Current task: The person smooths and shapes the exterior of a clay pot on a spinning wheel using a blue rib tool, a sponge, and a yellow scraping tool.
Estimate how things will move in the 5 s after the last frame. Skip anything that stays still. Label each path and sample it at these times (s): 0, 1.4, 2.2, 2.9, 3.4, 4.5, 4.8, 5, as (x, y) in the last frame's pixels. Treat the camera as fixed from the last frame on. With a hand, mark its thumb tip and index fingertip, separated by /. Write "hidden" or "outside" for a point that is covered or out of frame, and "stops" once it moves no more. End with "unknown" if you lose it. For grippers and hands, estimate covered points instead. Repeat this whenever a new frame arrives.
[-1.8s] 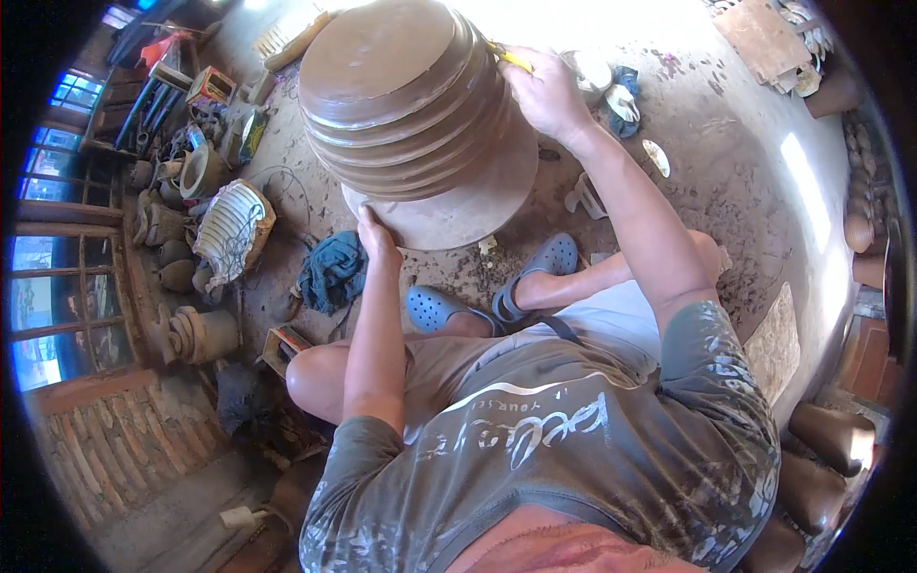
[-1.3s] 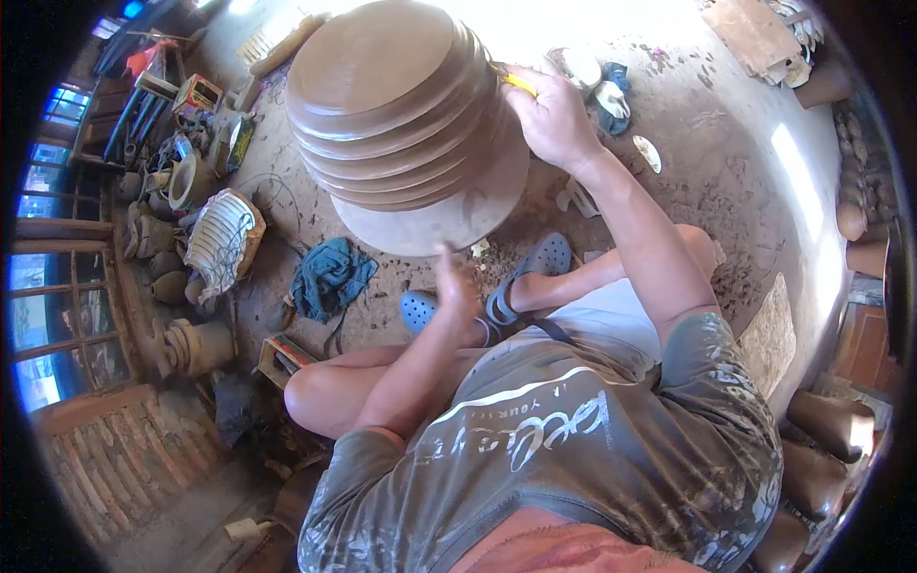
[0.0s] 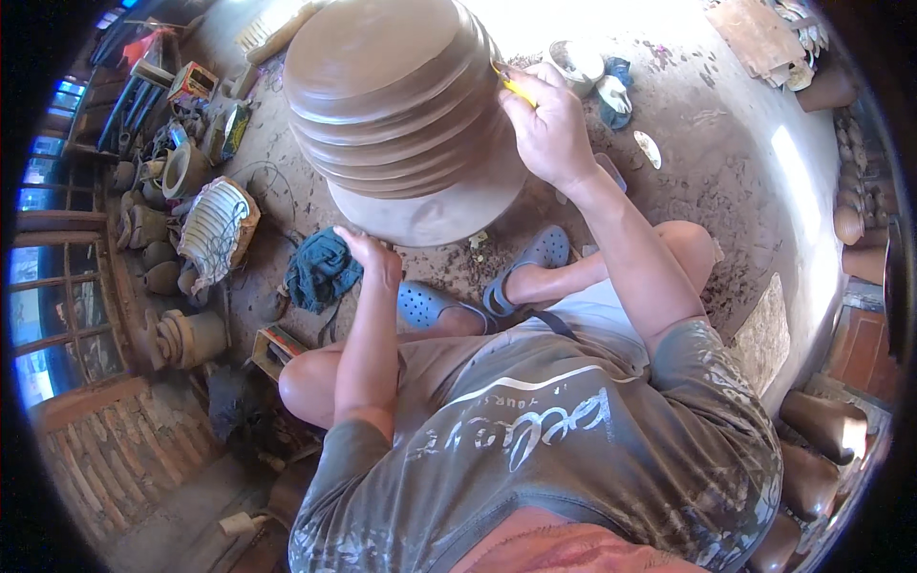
yellow scraping tool: (514, 87) (505, 88) (489, 89) (505, 46) (488, 76) (483, 82) (486, 80) (503, 83)
left hand: (340, 225)/(369, 212) (353, 223)/(377, 207) (445, 240)/(466, 239) (356, 228)/(379, 217) (400, 229)/(411, 229) (446, 240)/(460, 244) (381, 242)/(402, 223) (447, 246)/(478, 248)
right hand: (506, 92)/(503, 72) (499, 99)/(500, 78) (485, 99)/(483, 82) (501, 59)/(499, 54) (486, 79)/(477, 58) (477, 86)/(474, 63) (478, 86)/(479, 63) (494, 87)/(495, 63)

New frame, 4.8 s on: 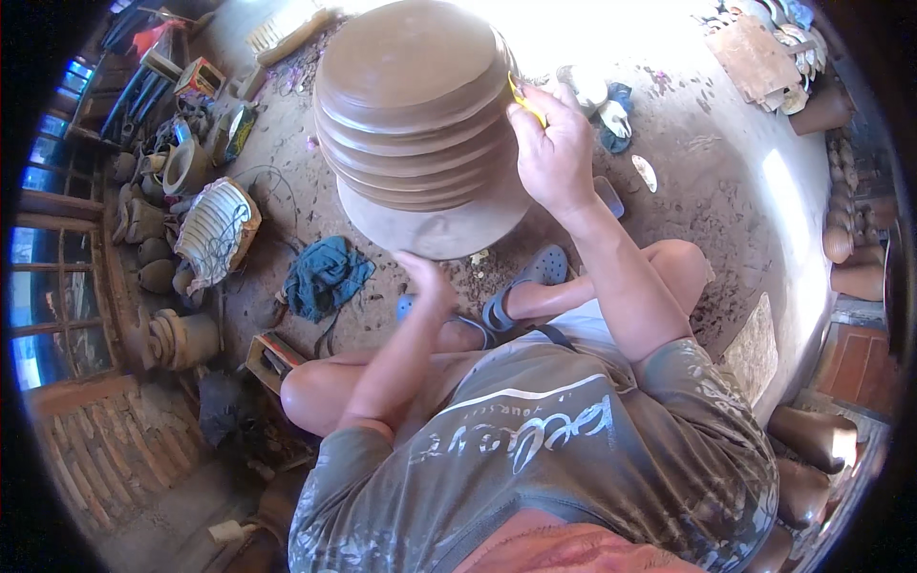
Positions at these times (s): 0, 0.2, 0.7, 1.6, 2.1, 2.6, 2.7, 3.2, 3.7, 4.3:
yellow scraping tool: (524, 102) (540, 106) (535, 94) (593, 95) (561, 182) (555, 146) (546, 140) (533, 134) (516, 131) (519, 134)
round pottery wheel: (436, 229) (442, 228) (442, 217) (426, 205) (425, 205) (447, 208) (433, 212) (421, 213) (409, 218) (427, 224)
ribbed clay pot: (415, 105) (429, 102) (434, 93) (443, 94) (441, 101) (434, 118) (411, 119) (348, 108) (323, 117) (362, 112)
left hand: (394, 247)/(414, 231) (458, 256)/(486, 261) (454, 245)/(437, 252) (420, 223)/(380, 206) (437, 233)/(394, 210) (414, 232)/(370, 224) (409, 239)/(369, 231) (368, 234)/(350, 234) (337, 200)/(351, 200) (439, 260)/(447, 270)
right hand: (517, 106)/(518, 85) (531, 109)/(533, 87) (524, 96)/(523, 79) (589, 94)/(580, 96) (566, 179)/(558, 171) (555, 156)/(554, 147) (544, 149)/(541, 141) (533, 143)/(528, 138) (511, 136)/(511, 119) (516, 141)/(514, 125)

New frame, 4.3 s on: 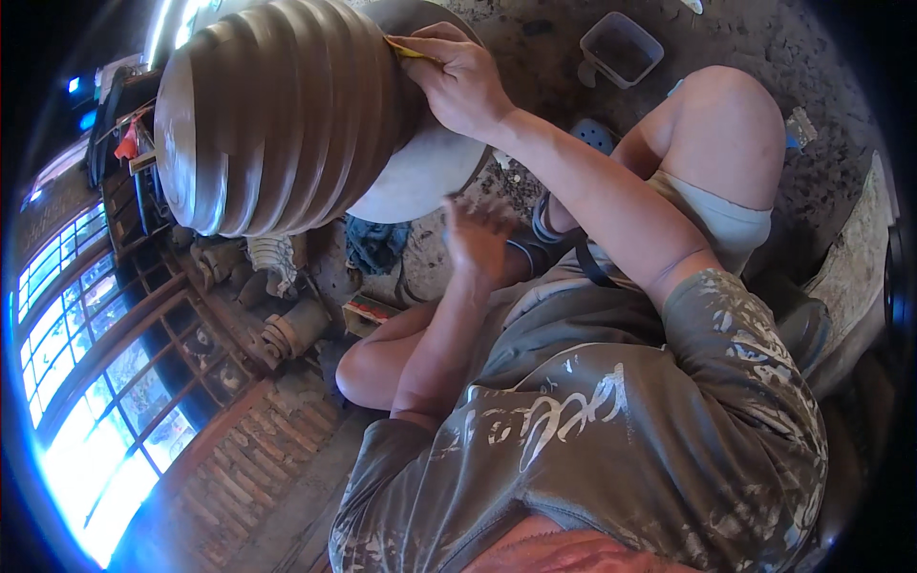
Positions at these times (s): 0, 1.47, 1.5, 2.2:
left hand: (442, 201)/(469, 195) (370, 208)/(397, 180) (387, 205)/(414, 182) (443, 191)/(480, 178)
right hand: (408, 60)/(391, 45) (410, 76)/(392, 54) (411, 74)/(393, 53) (415, 84)/(398, 59)

